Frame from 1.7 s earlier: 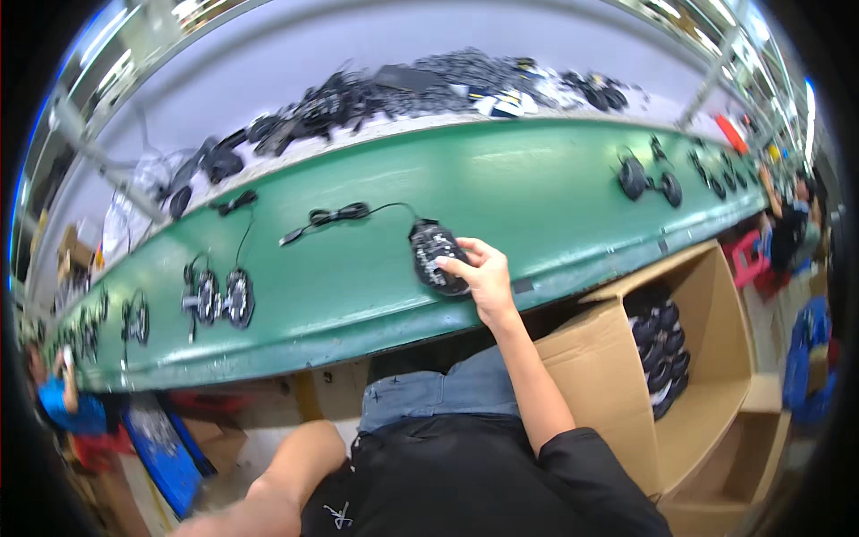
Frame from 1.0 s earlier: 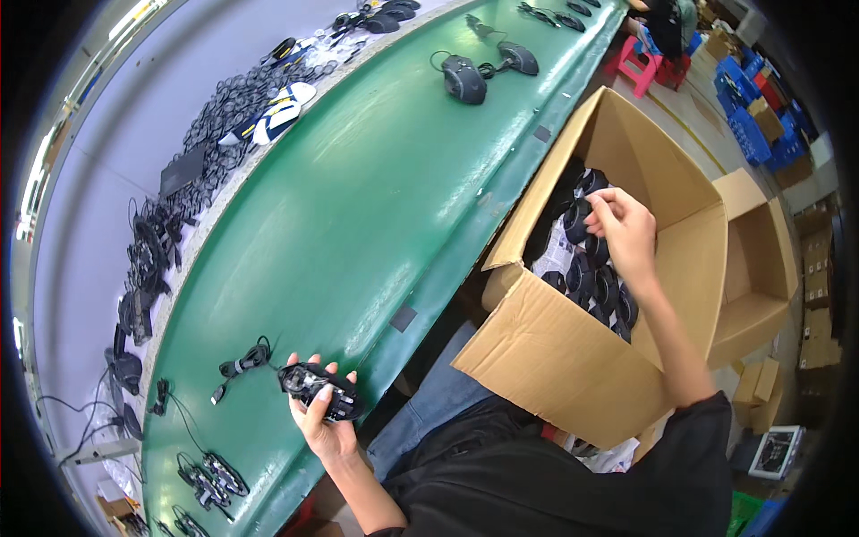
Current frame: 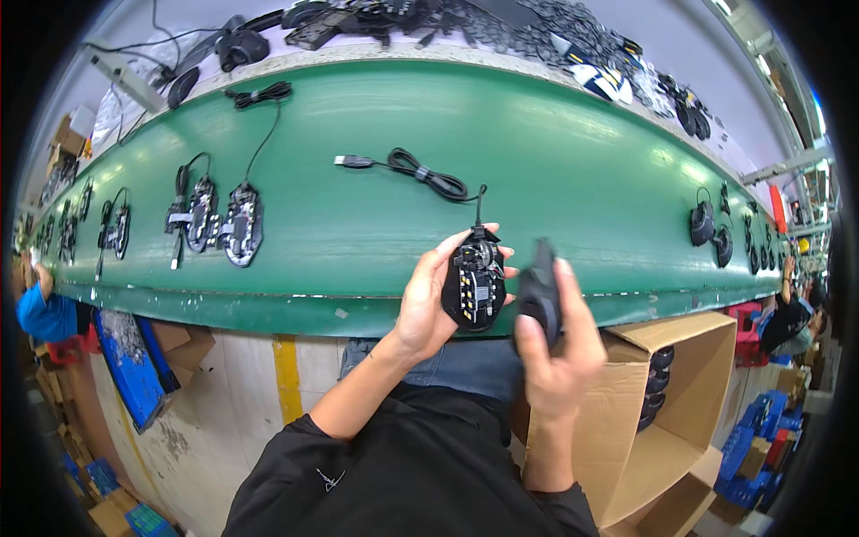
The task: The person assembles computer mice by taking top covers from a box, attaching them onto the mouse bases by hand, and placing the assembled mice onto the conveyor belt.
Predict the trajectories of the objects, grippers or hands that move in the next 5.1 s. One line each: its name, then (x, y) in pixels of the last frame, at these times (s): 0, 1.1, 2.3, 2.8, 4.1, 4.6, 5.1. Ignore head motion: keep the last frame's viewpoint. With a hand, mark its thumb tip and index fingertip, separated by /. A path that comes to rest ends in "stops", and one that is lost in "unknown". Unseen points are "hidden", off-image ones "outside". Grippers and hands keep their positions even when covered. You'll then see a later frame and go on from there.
black wired mouse base: (475, 281) (408, 281) (417, 292) (415, 283) (394, 297) (371, 320) (526, 213)
black mouse top cover: (540, 298) (416, 271) (420, 281) (420, 267) (398, 290) (370, 316) (520, 210)
left hand: (443, 236)/(492, 226) (363, 234)/(406, 215) (413, 286)/(398, 250) (391, 258)/(380, 234) (387, 288)/(406, 253) (372, 337)/(369, 296) (361, 246)/(362, 223)
right hand: (532, 319)/(577, 269) (430, 320)/(453, 259) (430, 299)/(446, 255) (443, 295)/(458, 252) (427, 326)/(452, 283) (398, 346)/(425, 308) (531, 232)/(552, 217)

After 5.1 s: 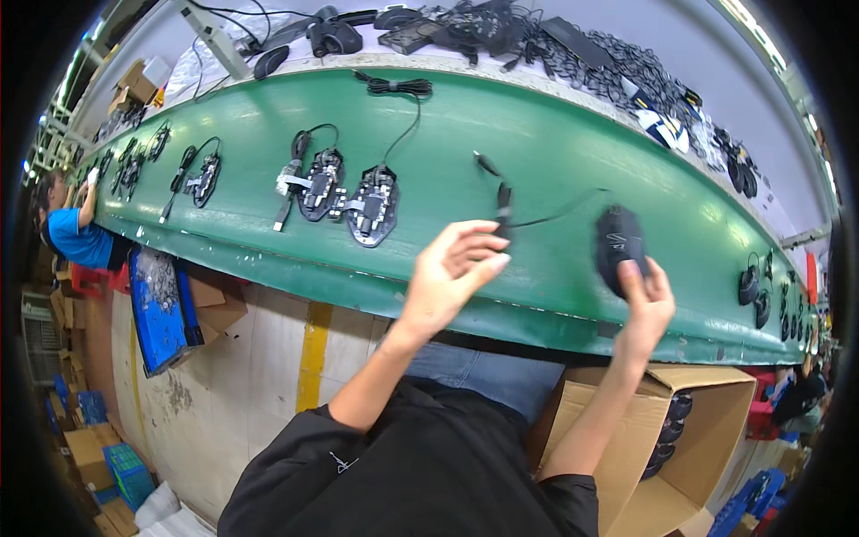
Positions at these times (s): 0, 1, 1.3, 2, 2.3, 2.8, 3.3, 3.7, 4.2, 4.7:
black wired mouse base: (620, 252) (699, 297) stops
black wired mouse base: (374, 205) (516, 219) (521, 248) (554, 269) (555, 268) (548, 266) (549, 264) (530, 276) (497, 276) (522, 280)
black mouse top cover: (620, 248) (699, 295) stops
left hand: (496, 251)/(495, 231) (472, 229)/(477, 227) (514, 242)/(524, 224) (551, 266)/(541, 218) (557, 269)/(537, 206) (539, 280)/(535, 206) (533, 289)/(537, 211) (497, 251)/(526, 224) (517, 290)/(505, 219) (524, 296)/(522, 228)
right hand: (623, 268)/(636, 260) (514, 235)/(519, 226) (532, 266)/(543, 255) (560, 277)/(567, 257) (553, 289)/(561, 270) (548, 289)/(560, 270) (541, 287)/(550, 268) (520, 299)/(531, 273) (662, 387)/(664, 376) (657, 392)/(661, 408)

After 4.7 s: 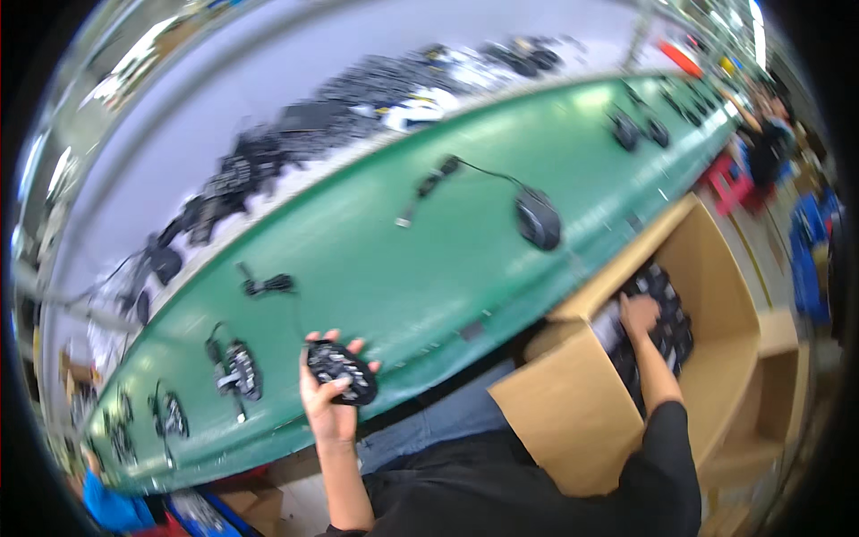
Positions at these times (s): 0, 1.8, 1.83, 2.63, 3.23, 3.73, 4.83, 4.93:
black wired mouse base: (341, 372) (368, 385) (367, 389) (373, 384) (367, 366) (383, 378) (483, 256) (483, 256)
black wired mouse base: (244, 371) (244, 371) (244, 371) (244, 371) (244, 371) (244, 371) (262, 390) (264, 384)
black mouse top cover: hidden (372, 374) (371, 379) (373, 373) (367, 357) (386, 369) (484, 251) (484, 251)
left hand: (345, 385)/(313, 335) (290, 394)/(301, 356) (292, 402)/(304, 364) (339, 398)/(309, 379) (305, 387)/(304, 355) (310, 398)/(309, 358) (261, 389)/(250, 375) (253, 393)/(248, 384)
right hand: (618, 294)/(636, 299) (347, 418)/(346, 362) (349, 420)/(343, 367) (354, 404)/(338, 365) (368, 383)/(351, 350) (374, 414)/(369, 370) (267, 365)/(272, 350) (272, 364)/(271, 349)

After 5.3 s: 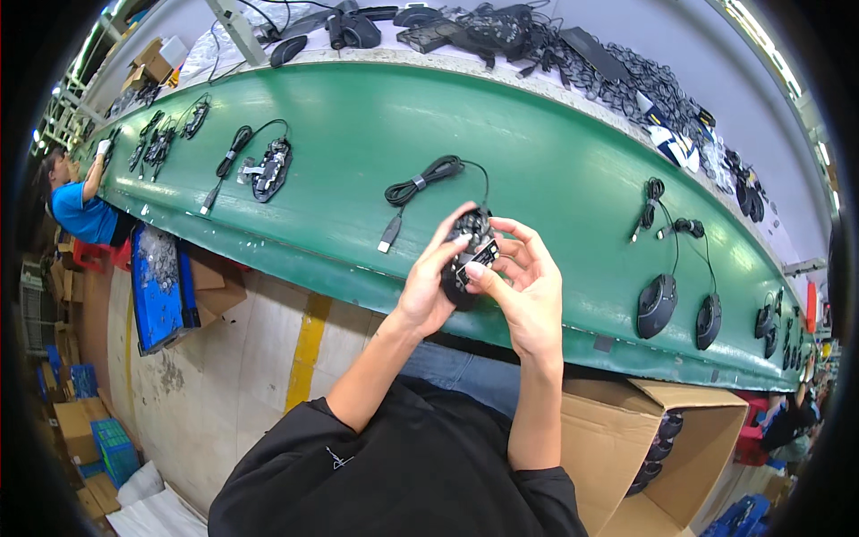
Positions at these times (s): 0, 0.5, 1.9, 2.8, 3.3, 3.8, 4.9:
black wired mouse base: (470, 258) (461, 250) (459, 246) (457, 260) (464, 263) (520, 286) (525, 278)
black mouse top cover: hidden hidden hidden hidden hidden (688, 421) (536, 273)
left hand: (458, 233)/(474, 208) (472, 254)/(456, 194) (452, 280)/(454, 200) (466, 271)/(461, 209) (480, 280)/(480, 220) (535, 293)/(538, 238) (516, 269)/(528, 237)
right hand: (476, 262)/(492, 222) (489, 260)/(501, 232) (461, 273)/(469, 243) (519, 303)/(534, 291) (666, 404)/(672, 411) (714, 419)/(726, 400) (515, 285)/(550, 229)

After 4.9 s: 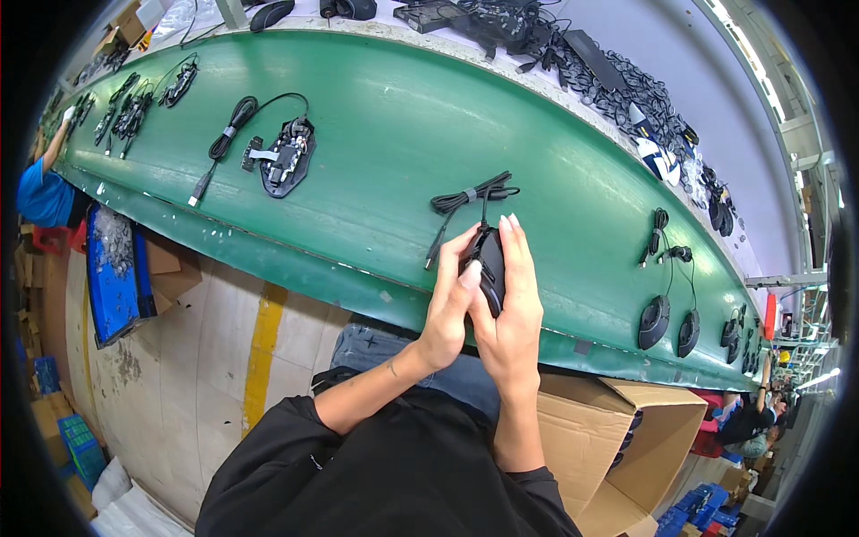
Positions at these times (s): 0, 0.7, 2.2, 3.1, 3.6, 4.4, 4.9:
black wired mouse base: (478, 274) (477, 285) (460, 298) (463, 302) (614, 285) (628, 301) (628, 301)
black wired mouse base: (289, 157) (289, 157) (289, 157) (289, 157) (289, 157) (429, 223) (426, 253)
black mouse top cover: (490, 268) (487, 280) (465, 290) (471, 296) (615, 282) (630, 300) (630, 300)
left hand: (468, 263)/(484, 228) (477, 268)/(484, 233) (454, 303)/(445, 257) (457, 292)/(460, 233) (372, 185)/(359, 159) (386, 222)/(390, 230) (445, 250)/(448, 206)
right hand: (466, 280)/(509, 221) (479, 302)/(523, 237) (504, 320)/(512, 284) (504, 340)/(533, 297) (621, 300)/(621, 299) (449, 228)/(444, 216) (466, 258)/(474, 244)

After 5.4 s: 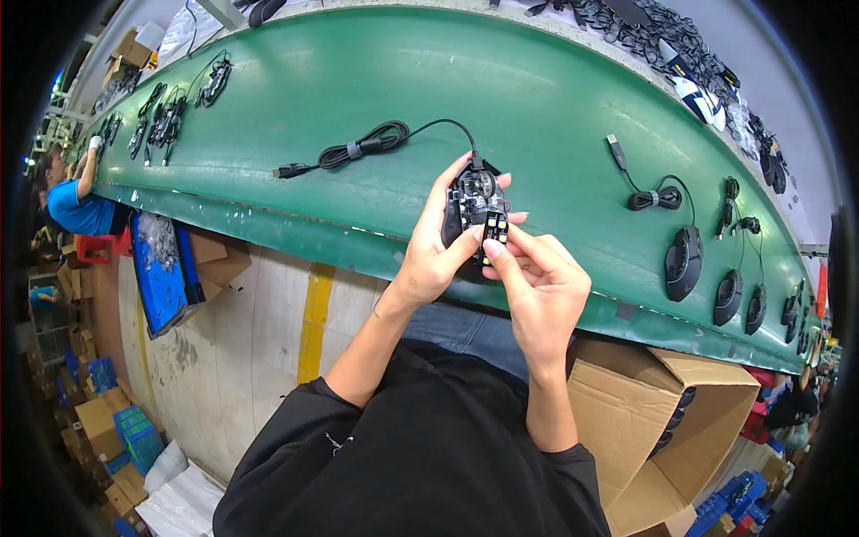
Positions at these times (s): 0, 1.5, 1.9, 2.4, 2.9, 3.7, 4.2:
black wired mouse base: (475, 222) (454, 226) (477, 222) (450, 215) (506, 252) (545, 243) (552, 246)
left hand: (486, 225)/(471, 155) (437, 217)/(457, 153) (472, 234)/(467, 157) (456, 219)/(455, 152) (530, 243)/(530, 175) (548, 251)/(530, 189) (540, 220)/(544, 193)
right hand: (493, 244)/(501, 216) (473, 236)/(487, 218) (573, 304)/(579, 297) (644, 397)/(648, 409) (658, 221)/(656, 206) (586, 257)/(600, 213) (584, 247)/(590, 210)

